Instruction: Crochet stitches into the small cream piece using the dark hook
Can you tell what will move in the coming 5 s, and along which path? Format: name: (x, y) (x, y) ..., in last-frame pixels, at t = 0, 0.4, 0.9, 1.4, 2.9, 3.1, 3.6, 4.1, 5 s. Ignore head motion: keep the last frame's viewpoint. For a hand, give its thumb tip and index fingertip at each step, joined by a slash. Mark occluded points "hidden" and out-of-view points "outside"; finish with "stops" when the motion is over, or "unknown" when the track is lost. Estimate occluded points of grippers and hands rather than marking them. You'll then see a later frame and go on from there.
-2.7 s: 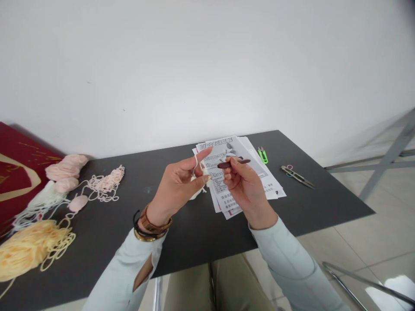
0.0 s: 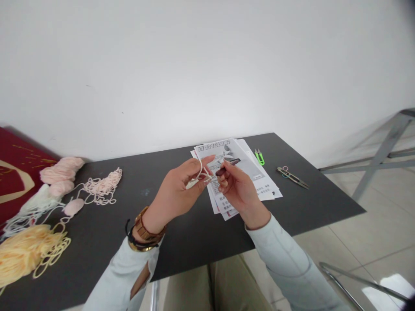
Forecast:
dark red crochet hook: (222, 170) (227, 168) (226, 168) (227, 168) (232, 167) (236, 168) (237, 170) stops
small cream crochet piece: (207, 180) (211, 177) (211, 177) (208, 176) (203, 187) (202, 188) (198, 189) (197, 186) (203, 181)
left hand: (211, 182)/(218, 159) (216, 176)/(210, 150) (215, 176)/(207, 150) (215, 178)/(215, 159) (208, 181)/(211, 151) (207, 181)/(211, 152) (203, 182)/(210, 153) (204, 181)/(215, 155) (207, 184)/(212, 156)
right hand: (224, 161)/(223, 168) (227, 163)/(224, 163) (228, 162)/(224, 163) (229, 159)/(225, 166) (236, 161)/(231, 166) (240, 164)/(235, 167) (239, 163)/(235, 168) (242, 168)/(239, 170) (240, 163)/(237, 167)

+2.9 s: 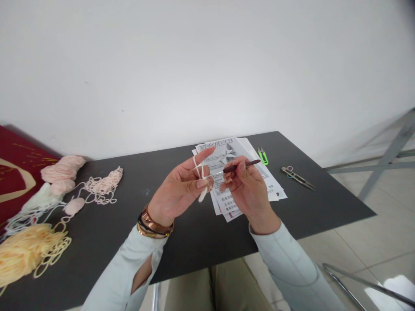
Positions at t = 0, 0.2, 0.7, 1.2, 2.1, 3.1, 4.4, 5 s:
dark red crochet hook: (236, 168) (240, 169) (241, 171) (246, 172) (244, 171) (240, 169) (244, 169) (244, 169)
small cream crochet piece: (204, 189) (204, 191) (199, 191) (199, 188) (205, 182) (205, 177) (206, 182) (210, 177)
left hand: (210, 183)/(213, 150) (209, 183)/(213, 151) (205, 184)/(212, 153) (205, 183)/(217, 155) (209, 186)/(214, 156) (212, 180)/(213, 156) (208, 186)/(224, 158) (215, 181)/(212, 156)
right hand: (240, 161)/(235, 166) (245, 164)/(239, 167) (243, 163)/(239, 168) (247, 169)/(244, 171) (245, 164)/(241, 168) (241, 160)/(240, 170) (246, 159)/(243, 172) (247, 159)/(243, 170)

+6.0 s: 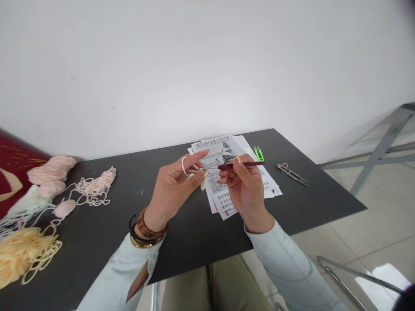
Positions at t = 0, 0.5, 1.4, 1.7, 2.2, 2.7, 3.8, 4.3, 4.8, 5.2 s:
dark red crochet hook: (235, 166) (236, 168) (230, 167) (227, 169) (232, 168) (242, 167) (229, 163) stops
small cream crochet piece: (203, 179) (197, 174) (201, 174) (203, 172) (202, 172) (206, 176) (210, 175) (205, 171) stops
left hand: (207, 174)/(208, 153) (203, 176)/(207, 151) (201, 179)/(208, 163) (199, 178)/(210, 166) (194, 175)/(204, 165) (210, 173)/(204, 154) (211, 173)/(189, 138) (208, 168)/(201, 148) (209, 168)/(193, 141) (209, 169)/(184, 140)
right hand: (237, 159)/(235, 165) (239, 159)/(237, 168) (236, 160)/(231, 168) (233, 157)/(227, 168) (235, 157)/(231, 168) (244, 158)/(241, 164) (232, 157)/(229, 161) (234, 155)/(229, 160) (228, 159)/(223, 159) (225, 160)/(224, 160)

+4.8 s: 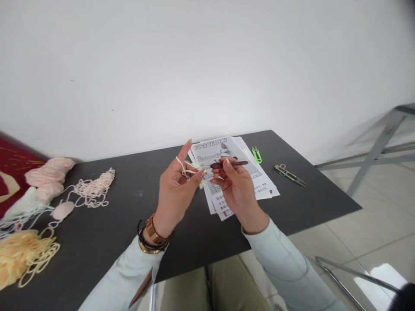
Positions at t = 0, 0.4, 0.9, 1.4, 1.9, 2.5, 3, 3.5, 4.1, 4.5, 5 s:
dark red crochet hook: (224, 165) (226, 166) (227, 177) (230, 165) (241, 168) (243, 169) (238, 193) (226, 198) (229, 196) (238, 180) (228, 194)
small cream crochet piece: (203, 175) (203, 176) (199, 178) (203, 186) (202, 185) (203, 184) (200, 178) (202, 175) (201, 175) (207, 171) (199, 174)
left hand: (207, 170)/(191, 143) (207, 171)/(183, 142) (205, 173)/(194, 148) (210, 180)/(195, 147) (209, 180)/(194, 147) (209, 180)/(193, 146) (206, 174)/(188, 148) (206, 171)/(187, 146) (201, 171)/(190, 141) (204, 174)/(184, 137) (198, 174)/(185, 138)
right hand: (226, 160)/(221, 160) (223, 162)/(222, 161) (218, 175)/(218, 172) (233, 159)/(227, 164) (242, 162)/(237, 167) (241, 165)/(236, 169) (220, 189)/(219, 187) (212, 192)/(208, 189) (217, 191)/(213, 185) (229, 180)/(227, 172) (217, 195)/(213, 188)

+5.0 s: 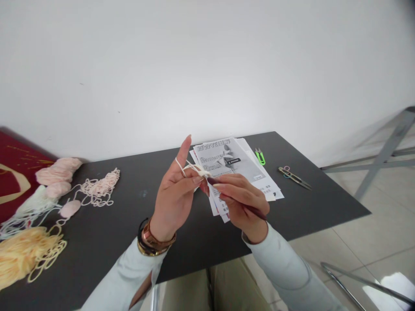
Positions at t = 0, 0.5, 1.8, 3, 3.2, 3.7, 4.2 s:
dark red crochet hook: (231, 195) (228, 201) (244, 174) (239, 173) (239, 172) (243, 171) (245, 190)
small cream crochet piece: (203, 175) (204, 176) (206, 188) (189, 182) (192, 179) (192, 178) (196, 179)
left hand: (202, 175)/(190, 139) (203, 173)/(186, 137) (202, 191)/(209, 150) (209, 178)/(206, 150) (211, 179)/(205, 151) (207, 179)/(203, 150) (200, 174)/(203, 151)
right hand: (221, 195)/(217, 189) (217, 198)/(209, 190) (243, 169)/(235, 173) (237, 168)/(231, 170) (238, 164)/(231, 168) (239, 165)/(233, 167) (233, 187)/(228, 181)

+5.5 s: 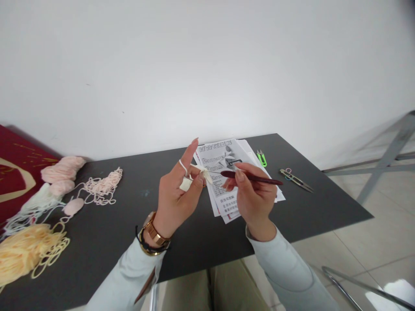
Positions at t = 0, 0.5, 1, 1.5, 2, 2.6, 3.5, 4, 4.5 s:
dark red crochet hook: (245, 178) (247, 177) (244, 174) (246, 175) (243, 173) (244, 174) (225, 175) (243, 173) (236, 173)
small cream crochet piece: (206, 175) (206, 182) (213, 190) (213, 189) (213, 188) (212, 190) (213, 186) (212, 189) (211, 191)
left hand: (204, 176)/(194, 142) (205, 183)/(203, 147) (207, 192)/(212, 151) (210, 188)/(211, 150) (209, 187)/(209, 148) (207, 190)/(210, 149) (207, 190)/(211, 148) (209, 188)/(211, 150) (206, 193)/(212, 153)
right hand: (237, 173)/(237, 167) (246, 170)/(238, 178) (247, 161)/(242, 175) (249, 163)/(246, 177) (243, 160)/(242, 175) (247, 164)/(245, 177) (224, 163)/(223, 174) (244, 163)/(243, 176) (234, 161)/(236, 176)

